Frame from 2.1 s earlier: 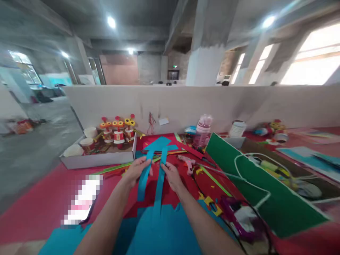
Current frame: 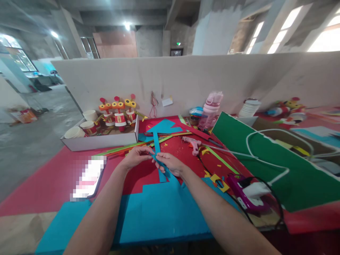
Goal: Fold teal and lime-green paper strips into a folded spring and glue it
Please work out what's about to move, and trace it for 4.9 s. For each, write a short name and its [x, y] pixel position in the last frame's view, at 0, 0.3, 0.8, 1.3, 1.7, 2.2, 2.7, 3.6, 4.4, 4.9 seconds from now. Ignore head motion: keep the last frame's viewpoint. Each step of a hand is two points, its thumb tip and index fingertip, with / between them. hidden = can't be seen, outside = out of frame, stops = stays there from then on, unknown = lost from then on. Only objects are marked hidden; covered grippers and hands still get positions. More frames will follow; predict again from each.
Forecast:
creased teal paper strip: [169, 174] [169, 174] [169, 153] [183, 153] [185, 156] stops
left hand: [153, 157]/[155, 154] [152, 155]/[153, 155] [139, 142]/[138, 142] [156, 150]/[156, 151] [156, 151]/[156, 149] [156, 152]/[156, 150] [156, 152]/[156, 152] [156, 152]/[156, 153] stops
right hand: [155, 156]/[154, 161] [154, 157]/[153, 159] [166, 145]/[162, 146] [156, 151]/[156, 150] [158, 151]/[158, 153] [159, 152]/[159, 155] [159, 153]/[159, 154] [159, 153]/[159, 154] [159, 152]/[161, 154] [159, 153]/[157, 154]

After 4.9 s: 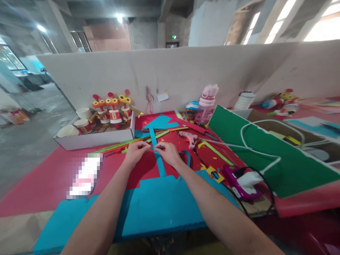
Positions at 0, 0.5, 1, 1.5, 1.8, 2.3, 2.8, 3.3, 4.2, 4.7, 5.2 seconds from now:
creased teal paper strip: [182, 152] [181, 151] [180, 153] [180, 153] [181, 153] [180, 152] [181, 152] [181, 154] [165, 149] [165, 149] [162, 148]

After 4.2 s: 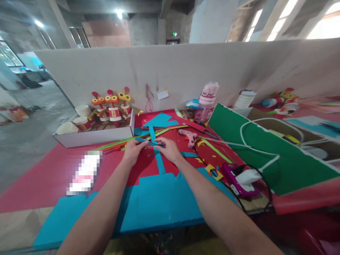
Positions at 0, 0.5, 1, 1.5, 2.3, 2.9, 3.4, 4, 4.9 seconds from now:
creased teal paper strip: [165, 147] [164, 147] [161, 146] [162, 148] [163, 145] [160, 146] [160, 146] [160, 145] [157, 144]
left hand: [149, 142]/[148, 145] [149, 141]/[147, 146] [151, 143]/[150, 147] [151, 144]/[149, 148] [143, 138]/[144, 139] [146, 140]/[145, 144] [150, 143]/[149, 147] stops
right hand: [154, 146]/[154, 141] [154, 146]/[153, 145] [153, 147]/[151, 145] [153, 148]/[152, 150] [155, 144]/[155, 147] [154, 146]/[152, 146] [153, 147]/[152, 143] stops

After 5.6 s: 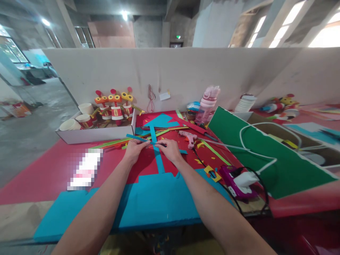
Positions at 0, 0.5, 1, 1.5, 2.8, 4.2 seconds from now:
creased teal paper strip: [157, 143] [155, 144] [152, 143] [152, 143] [146, 141] [138, 140]

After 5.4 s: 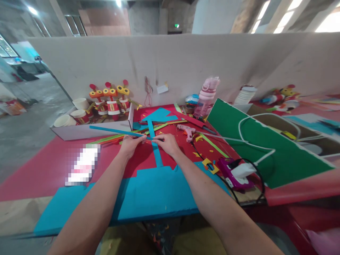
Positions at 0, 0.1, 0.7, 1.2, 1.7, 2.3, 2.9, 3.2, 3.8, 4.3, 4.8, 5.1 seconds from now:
creased teal paper strip: [127, 132] [128, 133] [122, 133] [118, 132] [118, 131] [124, 130] [113, 131] [126, 133] [124, 134] [127, 135] [131, 131] [134, 131]
left hand: [146, 136]/[146, 138] [147, 136]/[146, 138] [150, 138]/[149, 139] [146, 135]/[145, 138] [146, 135]/[145, 138] [150, 140]/[149, 141] [134, 130]/[134, 134] [146, 134]/[145, 139] [146, 135]/[145, 136] [150, 137]/[148, 143] [148, 136]/[146, 141] [142, 133]/[141, 138]
right hand: [153, 140]/[151, 139] [153, 140]/[152, 139] [152, 140]/[150, 139] [152, 140]/[151, 138] [153, 140]/[153, 141] [151, 143]/[152, 147] [159, 133]/[158, 137] [152, 137]/[153, 138] [158, 132]/[158, 138] [155, 139]/[150, 132] [155, 139]/[155, 140] [156, 139]/[156, 140]

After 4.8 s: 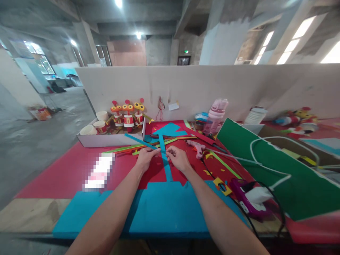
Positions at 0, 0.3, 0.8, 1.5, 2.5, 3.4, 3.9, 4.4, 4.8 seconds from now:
creased teal paper strip: [146, 144] [148, 144] [158, 148] [169, 151] [172, 150] [187, 163] [190, 167] [170, 159] [163, 152]
left hand: [160, 149]/[158, 154] [156, 146]/[154, 151] [145, 142]/[144, 144] [159, 147]/[157, 151] [153, 145]/[152, 147] [161, 151]/[159, 155] [151, 144]/[150, 146] [154, 145]/[152, 150] [144, 141]/[143, 145]
right hand: [167, 153]/[166, 154] [167, 153]/[168, 154] [171, 152]/[172, 154] [165, 151]/[164, 146] [169, 151]/[167, 143] [162, 152]/[161, 155] [163, 153]/[163, 158] [162, 154]/[163, 158] [167, 155]/[168, 159]

